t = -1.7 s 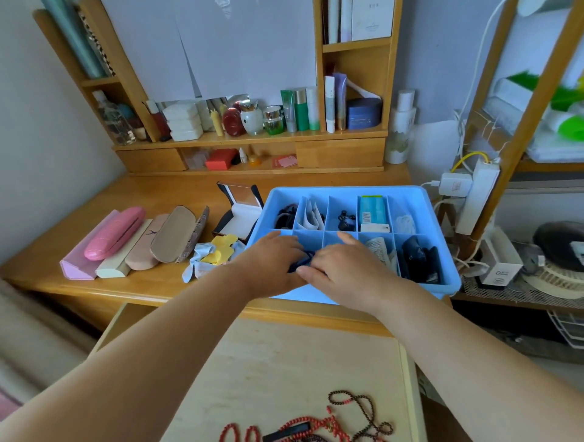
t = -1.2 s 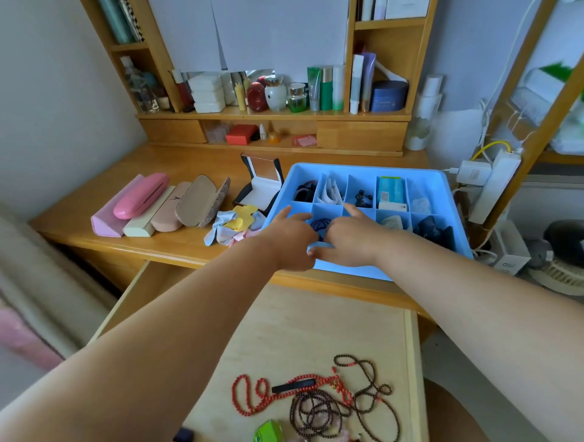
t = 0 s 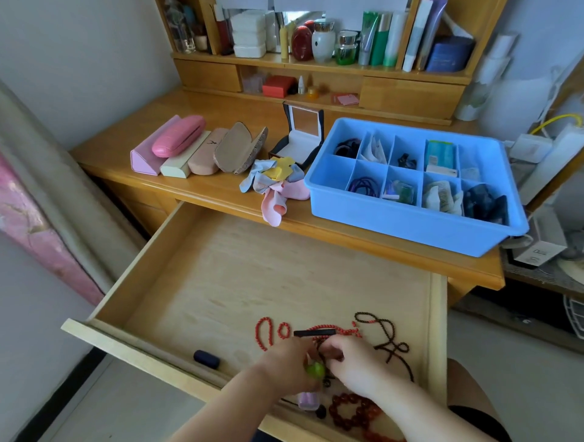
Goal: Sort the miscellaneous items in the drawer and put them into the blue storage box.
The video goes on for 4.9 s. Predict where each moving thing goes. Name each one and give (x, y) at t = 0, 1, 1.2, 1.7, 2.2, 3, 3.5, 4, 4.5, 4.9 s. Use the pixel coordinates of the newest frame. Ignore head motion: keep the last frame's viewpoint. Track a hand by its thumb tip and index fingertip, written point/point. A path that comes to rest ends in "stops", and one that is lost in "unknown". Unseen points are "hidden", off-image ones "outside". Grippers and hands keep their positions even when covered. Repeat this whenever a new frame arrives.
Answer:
small green plastic gadget: (316, 369) (364, 183) (363, 194) stops
small clear pink box: (309, 399) hidden hidden (347, 230) (365, 181) (360, 183) stops
small navy oblong case: (207, 359) (207, 359) (207, 359) (207, 359) (269, 291) (384, 163) (358, 180) (376, 183) stops
thin flat dark stick: (315, 333) (315, 333) (315, 333) (315, 333) (315, 333) (315, 333) (315, 333) (317, 332) (362, 306) (399, 128)
right hand: (327, 359)/(312, 352) (364, 179)/(372, 162) (373, 195)/(367, 186) (337, 236)/(335, 218) (378, 179)/(372, 168) (384, 164)/(378, 155) (351, 177)/(363, 201) (361, 341)/(356, 351) (362, 289)/(360, 299) (419, 127)/(404, 121)

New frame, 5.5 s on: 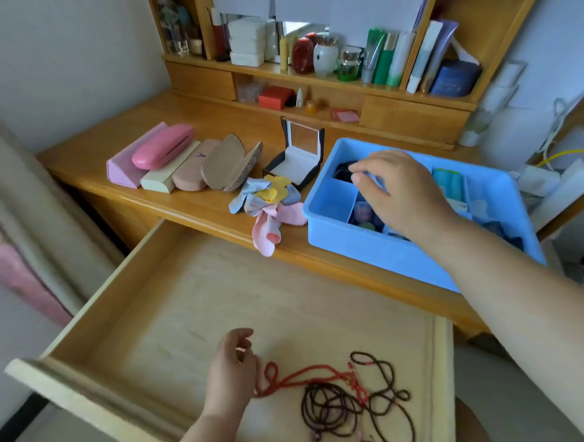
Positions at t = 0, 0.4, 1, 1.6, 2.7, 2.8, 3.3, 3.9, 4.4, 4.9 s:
black bead charm on a cord: outside outside outside outside (335, 373) (338, 345) (426, 163) (413, 188) stops
red bead necklace: (306, 376) (302, 381) (251, 349) (230, 355) (230, 355) (230, 355) (230, 355) (246, 347) (281, 375) (304, 358)
dark bead necklace with red accents: (385, 392) (385, 392) (390, 394) (395, 419) stops
left hand: (245, 351)/(254, 333) (261, 378)/(260, 371) (197, 315)/(199, 308) (290, 387)/(300, 380) (332, 372)/(340, 380) (319, 353)/(330, 353) (282, 359)/(291, 346) (238, 351)/(242, 337) (283, 364)/(285, 375) (284, 302)/(287, 332)
right hand: (356, 171)/(352, 176) (354, 408)/(342, 367) (386, 334)/(382, 339) (335, 389)/(334, 388) (340, 377)/(333, 392) (348, 351)/(346, 368) (424, 162)/(429, 175) (347, 360)/(342, 365) (331, 392)/(323, 396) (326, 381)/(331, 400)

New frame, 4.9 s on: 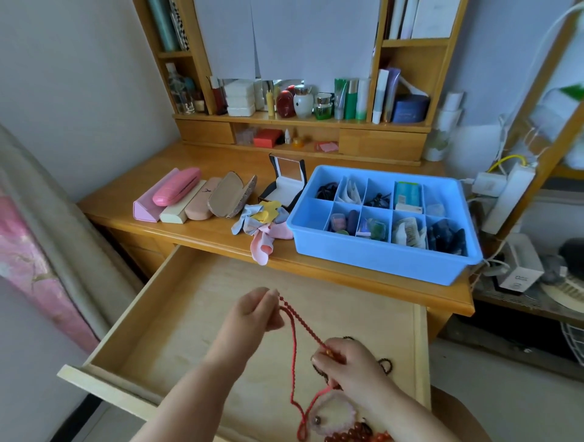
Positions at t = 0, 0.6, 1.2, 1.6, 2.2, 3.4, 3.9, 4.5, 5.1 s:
red bead necklace: (299, 346) (317, 338) (331, 325) (327, 323) (334, 339) (321, 327) (334, 300) (312, 211) (315, 226)
left hand: (274, 292)/(277, 313) (297, 322)/(294, 339) (276, 327)/(250, 329) (280, 304)/(263, 330) (275, 319)/(276, 318) (301, 331)/(296, 315) (294, 352)/(286, 337) (262, 360)/(266, 351) (266, 366)/(272, 358)
right hand: (315, 358)/(319, 372) (333, 301)/(325, 318) (372, 287)/(370, 302) (370, 286)/(355, 283) (352, 308)/(353, 327) (342, 326)/(336, 309) (318, 284)/(315, 278) (311, 203)/(306, 201) (351, 358)/(358, 351)

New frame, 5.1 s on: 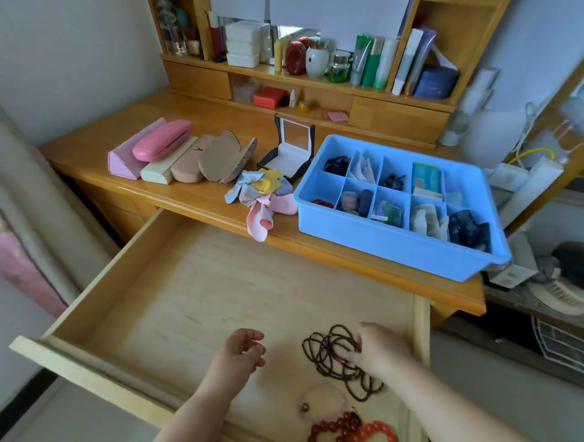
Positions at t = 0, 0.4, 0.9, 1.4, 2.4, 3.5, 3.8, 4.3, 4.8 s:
long brown bead necklace: (330, 354) (330, 352) (316, 302) (290, 300) (292, 327) (325, 321) (300, 327) (330, 344) (319, 308)
left hand: (255, 349)/(262, 341) (267, 348)/(277, 339) (234, 287)/(246, 274) (150, 271)/(165, 277) (194, 273)/(198, 279) (305, 259)/(309, 278) (207, 273)/(211, 284) (359, 305)/(337, 317) (224, 304)/(215, 318)
right hand: (345, 345)/(352, 339) (340, 323)/(333, 334) (387, 293)/(389, 296) (432, 285)/(446, 308) (392, 318)/(397, 332) (355, 295)/(355, 314) (389, 291)/(388, 306) (353, 297)/(336, 326) (413, 276)/(413, 297)

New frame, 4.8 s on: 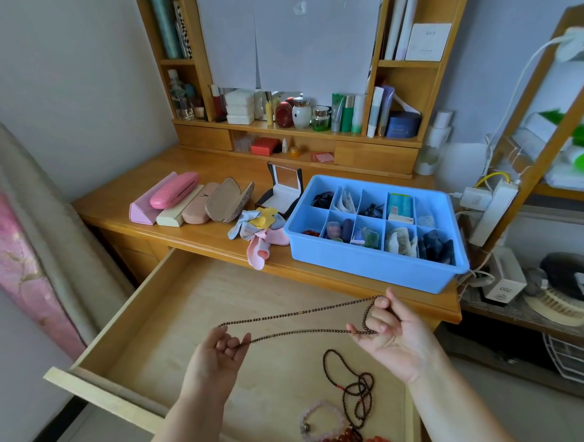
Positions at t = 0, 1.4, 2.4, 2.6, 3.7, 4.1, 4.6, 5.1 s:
long brown bead necklace: (310, 324) (331, 319) (337, 352) (330, 358) (310, 197) (306, 227) (310, 233) (310, 233)
left hand: (229, 327)/(221, 339) (258, 312)/(253, 321) (323, 337)/(323, 340) (330, 348)/(332, 353) (255, 345)/(258, 339) (249, 348)/(251, 343) (255, 360)/(261, 353) (274, 362)/(283, 353)
right hand: (386, 289)/(386, 306) (376, 296)/(360, 282) (336, 323)/(307, 329) (324, 348)/(303, 347) (316, 188)/(309, 181) (307, 225)/(304, 221) (330, 343)/(328, 345) (347, 340)/(346, 349)

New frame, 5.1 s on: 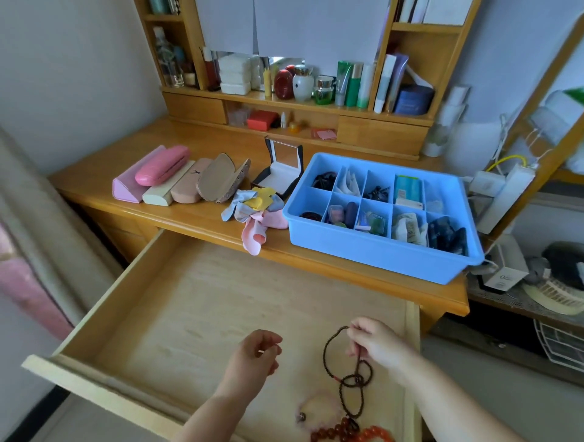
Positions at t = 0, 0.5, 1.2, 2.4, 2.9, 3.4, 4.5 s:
dark bead necklace with red accents: (349, 369) (313, 325) (333, 336) (324, 363) (333, 333) (321, 356) (319, 320)
left hand: (269, 351)/(279, 342) (247, 297)/(261, 291) (330, 355)/(320, 359) (330, 328)/(299, 346) (320, 378)/(309, 367) (320, 352)/(313, 336) (314, 328)/(306, 314)
right hand: (347, 330)/(346, 340) (378, 318)/(369, 305) (328, 315)/(317, 339) (320, 329)/(314, 351) (360, 304)/(347, 295) (313, 361)/(309, 361) (331, 312)/(330, 306)

